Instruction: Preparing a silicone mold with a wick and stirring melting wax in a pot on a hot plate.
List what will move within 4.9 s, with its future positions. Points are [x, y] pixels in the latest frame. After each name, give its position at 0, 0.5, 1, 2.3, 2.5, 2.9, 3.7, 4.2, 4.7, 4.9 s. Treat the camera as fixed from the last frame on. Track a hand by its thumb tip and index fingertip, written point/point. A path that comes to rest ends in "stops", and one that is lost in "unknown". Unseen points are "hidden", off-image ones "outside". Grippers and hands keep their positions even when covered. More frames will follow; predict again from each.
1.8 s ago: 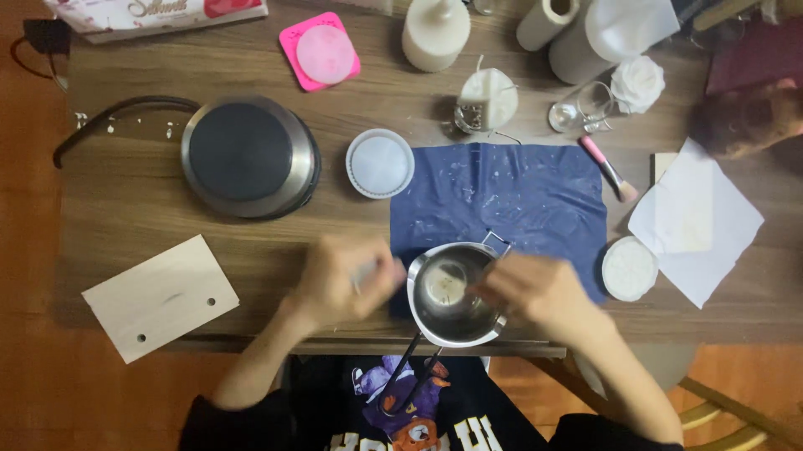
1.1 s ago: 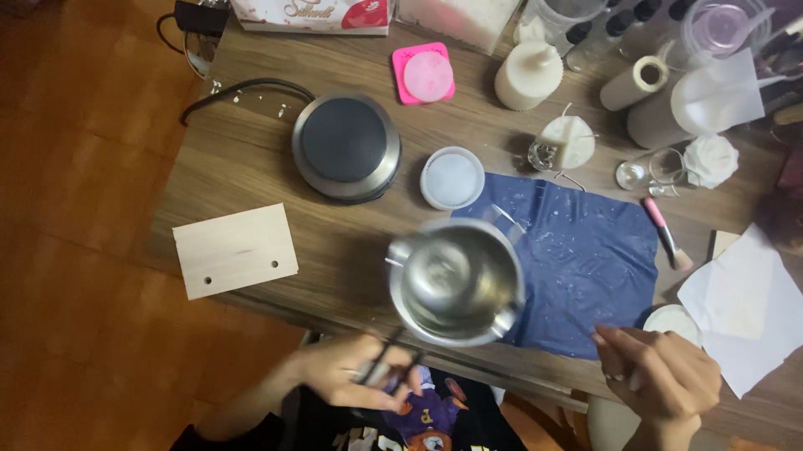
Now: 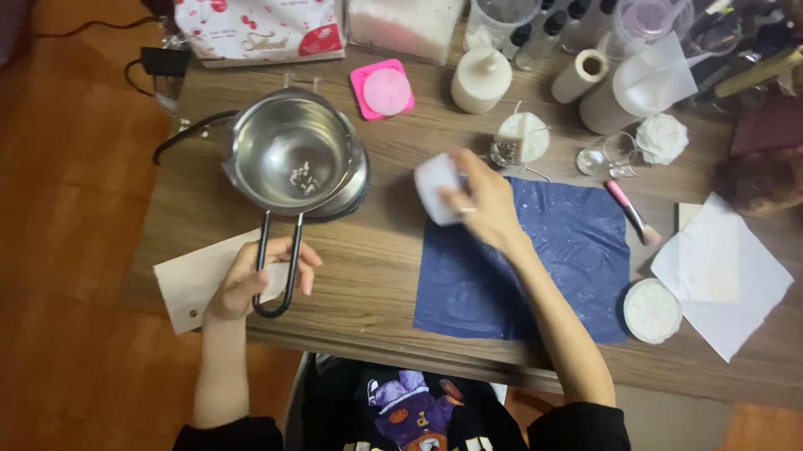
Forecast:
translucent white cylindrical silicone mold: [442, 189] [531, 253] [493, 276] [493, 208] [500, 208] [520, 191] [425, 198] stops
white wax chunk: [275, 279] [293, 281] [385, 330] hidden hidden [431, 230] [394, 280] [342, 222] [283, 156] [285, 160]
crumpled white tissue: hidden hidden hidden [535, 267] [525, 269] [541, 251] hidden hidden hidden hidden
left hand: [261, 280]/[317, 260] [257, 251]/[318, 266] [415, 310]/[416, 306] [483, 209]/[484, 221] [494, 212]/[491, 223] [471, 224]/[469, 217] [382, 260]/[406, 229] [324, 274]/[379, 240] [299, 276]/[315, 270] [305, 274]/[318, 270]
right hand: [439, 192]/[447, 158] [562, 222]/[491, 227] [532, 256]/[456, 255] [507, 249]/[510, 217] [503, 233]/[501, 226] [516, 227]/[532, 208] [422, 269]/[419, 251] [398, 283]/[386, 288] [305, 140]/[308, 149] [310, 148]/[311, 157]

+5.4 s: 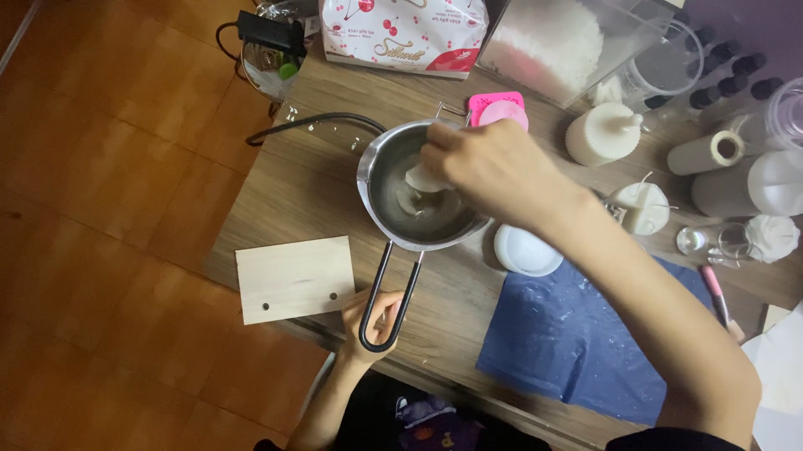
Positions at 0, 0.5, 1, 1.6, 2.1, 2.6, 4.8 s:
white wax chunk: [425, 178] [520, 163] [482, 221] [413, 186] hidden hidden hidden
crumpled white tissue: hidden [564, 196] [538, 227] hidden hidden hidden hidden
left hand: [396, 299]/[407, 300] [400, 299]/[414, 299] [403, 299]/[414, 296] [398, 301]/[409, 292] [399, 299]/[411, 294] [400, 300]/[412, 295] [414, 352]/[341, 351]
right hand: [453, 168]/[449, 176] [513, 166]/[490, 166] [486, 209]/[474, 212] [427, 171]/[435, 182] [416, 172]/[423, 185] [404, 176]/[412, 184] [405, 184]/[414, 192]

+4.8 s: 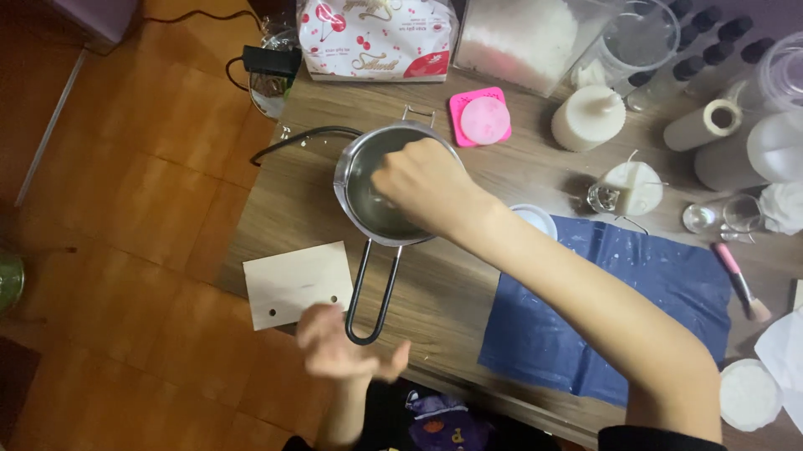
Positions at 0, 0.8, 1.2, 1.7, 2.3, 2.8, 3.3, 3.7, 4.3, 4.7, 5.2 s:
left hand: [404, 345]/[330, 345] [406, 284]/[396, 276] [399, 280]/[391, 284] [393, 281]/[384, 287] stops
right hand: [390, 187]/[399, 194] [406, 171]/[407, 182] [396, 167]/[398, 174] [412, 173]/[408, 179] [414, 180]/[415, 172] [424, 168]/[405, 167] [403, 163]/[401, 174] [400, 180]/[400, 183] [407, 171]/[406, 178] [398, 179]/[401, 182] [407, 170]/[407, 174]

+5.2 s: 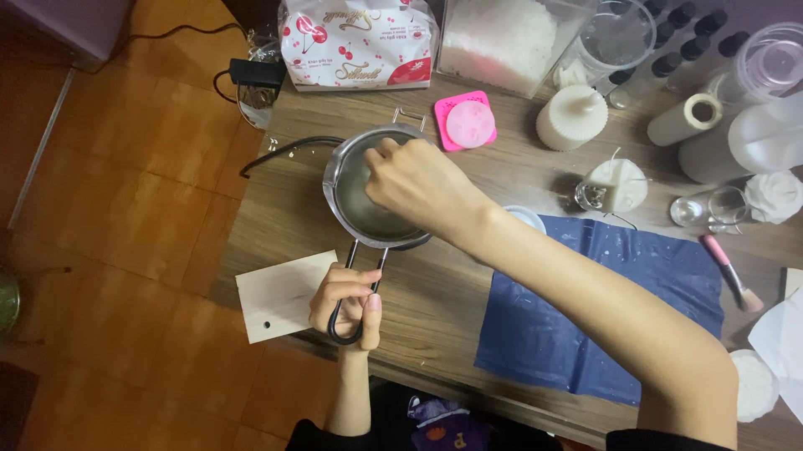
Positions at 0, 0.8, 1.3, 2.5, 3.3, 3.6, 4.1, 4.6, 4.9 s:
crumpled white tissue: hidden hidden hidden hidden [454, 320] [420, 286] stops
left hand: [376, 293]/[371, 297] [377, 294]/[370, 297] [376, 293]/[371, 298] [377, 292]/[371, 297] [307, 365]/[306, 300] [328, 299]/[326, 295] [363, 282]/[370, 275] [372, 281]/[380, 275] [374, 282]/[383, 276]
right hand: [389, 179]/[390, 183] [395, 174]/[396, 177] [389, 178]/[391, 179] [391, 173]/[385, 169] [473, 329]/[436, 332] [423, 303]/[444, 300] [393, 184]/[400, 191] [396, 189]/[400, 197] [386, 183]/[385, 192]

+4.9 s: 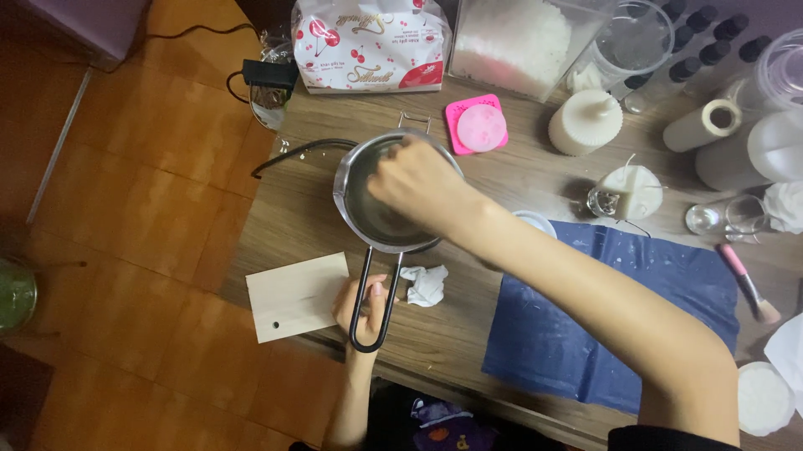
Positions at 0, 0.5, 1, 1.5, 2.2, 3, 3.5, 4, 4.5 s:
right hand: [391, 184]/[390, 193] [384, 192]/[387, 204] [383, 198]/[388, 205] [396, 186]/[400, 197] [392, 205]/[395, 191] [397, 194]/[396, 184] [398, 181]/[394, 185] [393, 181]/[385, 182] [393, 184]/[391, 191]

